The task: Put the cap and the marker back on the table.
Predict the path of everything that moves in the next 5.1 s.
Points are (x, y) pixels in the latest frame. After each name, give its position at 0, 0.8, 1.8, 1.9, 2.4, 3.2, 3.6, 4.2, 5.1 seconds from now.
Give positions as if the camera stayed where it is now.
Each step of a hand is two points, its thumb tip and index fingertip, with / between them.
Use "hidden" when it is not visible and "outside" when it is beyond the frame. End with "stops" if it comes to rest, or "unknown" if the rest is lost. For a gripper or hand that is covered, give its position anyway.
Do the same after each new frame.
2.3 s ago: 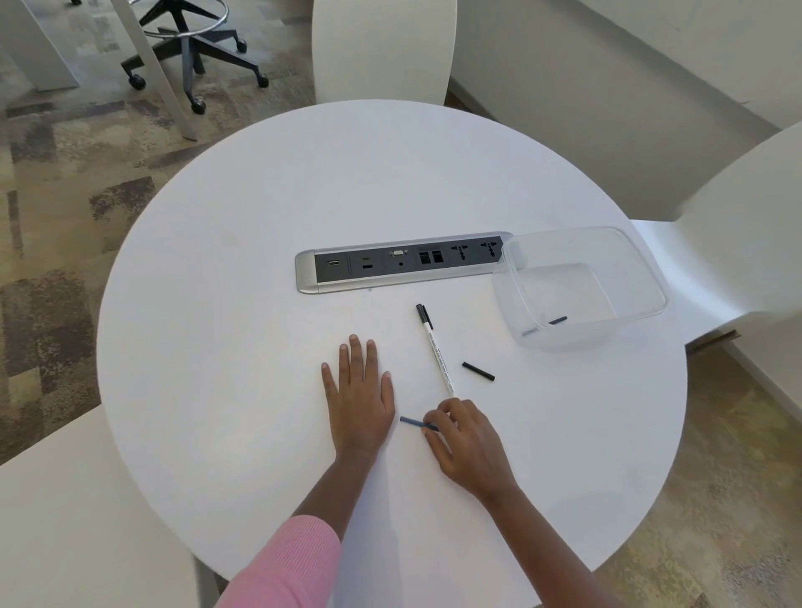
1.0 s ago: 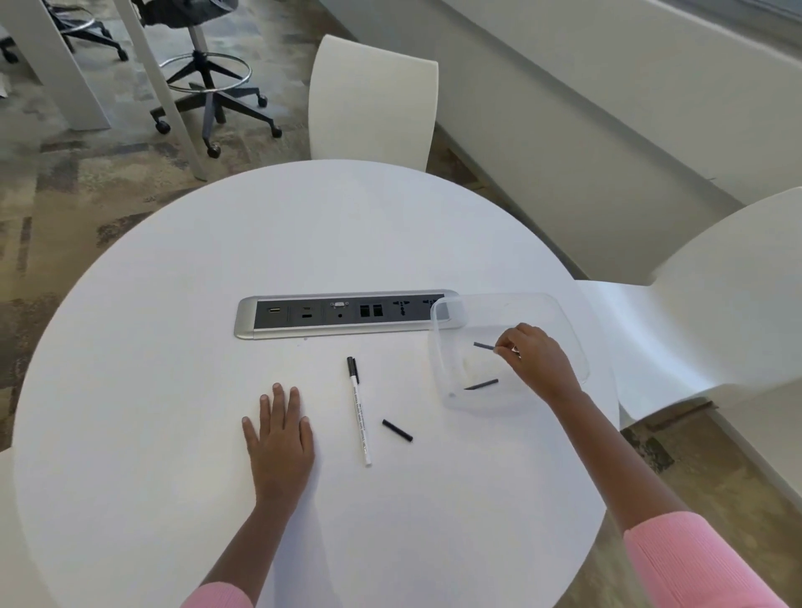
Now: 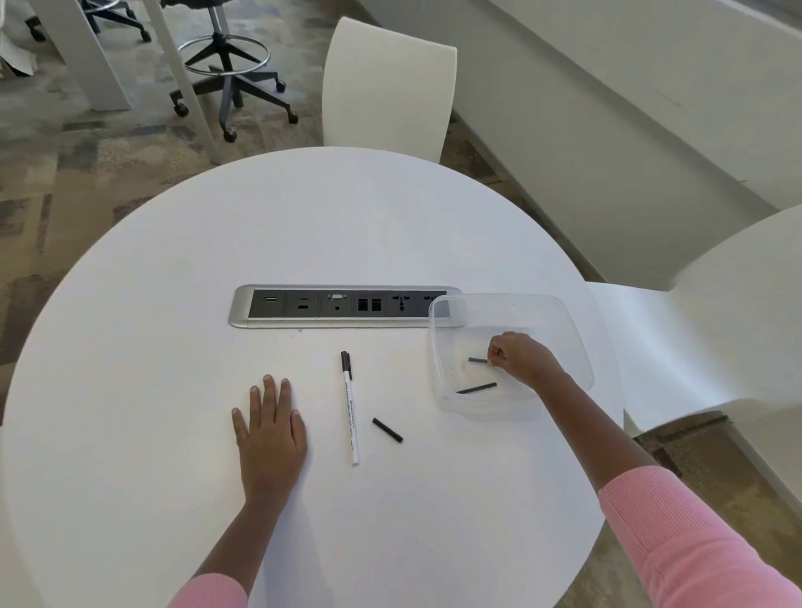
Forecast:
white marker with black cap: (351, 407) (351, 407) (351, 407) (351, 407) (350, 405) (324, 375) (331, 380) (331, 390) (297, 389)
black ink cartridge: (476, 389) (473, 389) (441, 391) (421, 411) (395, 454) (415, 415) (395, 397) (381, 402) hidden
left hand: (293, 415)/(284, 396) (293, 414)/(284, 394) (291, 422)/(287, 395) (297, 422)/(298, 399) (355, 413)/(335, 421) (335, 373)/(341, 383) (346, 378)/(351, 388) (351, 389)/(352, 401) (319, 386)/(321, 395)
right hand: (500, 356)/(497, 361) (479, 383)/(471, 382) (437, 397)/(440, 398) (416, 417)/(418, 417) (393, 459)/(392, 461) (406, 420)/(407, 420) (385, 402)/(383, 398) (374, 412)/(369, 397) (397, 442)/(403, 428)

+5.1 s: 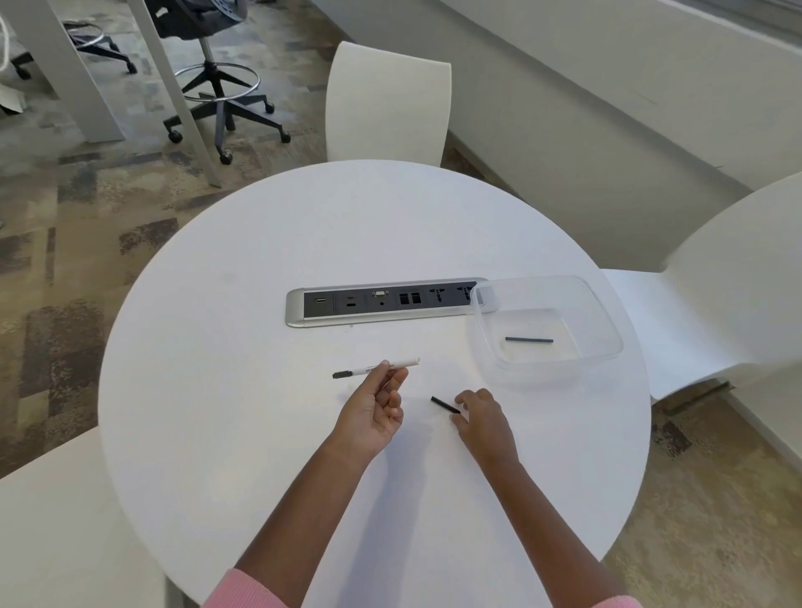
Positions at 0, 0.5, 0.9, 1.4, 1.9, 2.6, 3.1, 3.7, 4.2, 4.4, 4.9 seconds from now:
white marker with black cap: (376, 369) (372, 373) (373, 376) (369, 367) (384, 358) (383, 353) (385, 351) (388, 358) (383, 365) stops
short black marker end plug: (446, 405) (449, 377) (442, 378) (445, 380) (452, 376) (455, 367) (454, 380) (453, 395) (451, 393) stops
left hand: (394, 364)/(399, 371) (394, 369)/(395, 373) (397, 371)/(398, 377) (393, 366)/(397, 373) (405, 357)/(414, 365) (398, 349)/(411, 354) (403, 347)/(414, 352) (406, 357)/(415, 365) (400, 361)/(410, 367) (394, 358)/(405, 366) (401, 363)/(412, 375)
right hand: (457, 414)/(458, 402) (460, 393)/(457, 388) (457, 391)/(452, 381) (459, 387)/(450, 378) (448, 378)/(443, 371) (457, 369)/(452, 366) (462, 368)/(453, 376) (451, 384)/(444, 405) (449, 403)/(452, 403) (448, 394)/(443, 398) (440, 400)/(441, 419)

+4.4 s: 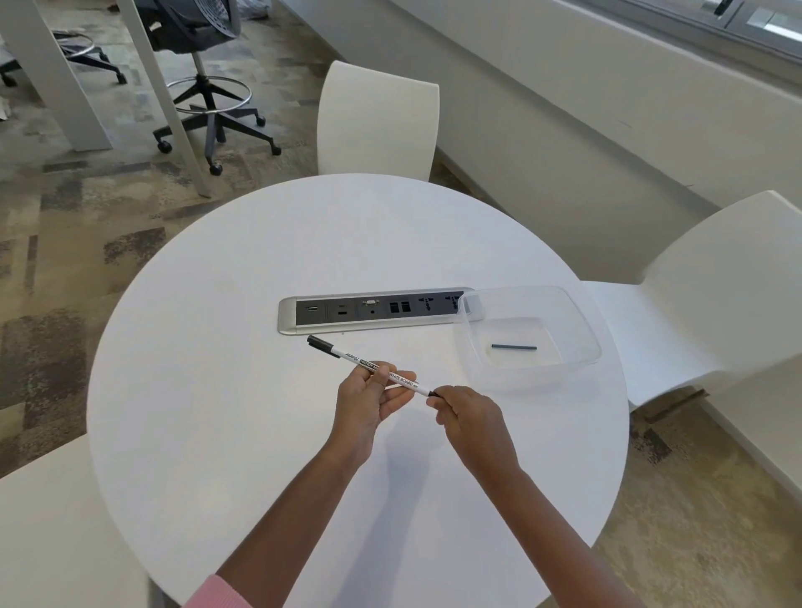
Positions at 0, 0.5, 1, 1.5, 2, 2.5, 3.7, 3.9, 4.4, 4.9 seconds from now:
white marker with black cap: (370, 366) (376, 368) (375, 370) (372, 368) (372, 367) (372, 376) (378, 382) (380, 388) (392, 380) (390, 381)
short black marker end plug: (434, 395) (435, 397) (437, 399) (435, 397) (434, 396) hidden (423, 437) (416, 445) hidden hidden
left hand: (386, 363)/(397, 370) (392, 367)/(403, 379) (390, 368)/(402, 373) (392, 369)/(401, 375) (388, 364)/(399, 371) (388, 374)/(397, 381) (393, 387)/(405, 398) (392, 390)/(400, 403) (370, 406)/(356, 376) (353, 405)/(334, 371)
right hand: (438, 397)/(433, 401) (430, 403)/(432, 420) (434, 403)/(429, 394) (441, 404)/(431, 421) (440, 385)/(420, 408) (436, 411)/(433, 419) (407, 409)/(405, 419) (395, 419)/(397, 422) (396, 409)/(402, 398) (395, 410)/(399, 403)

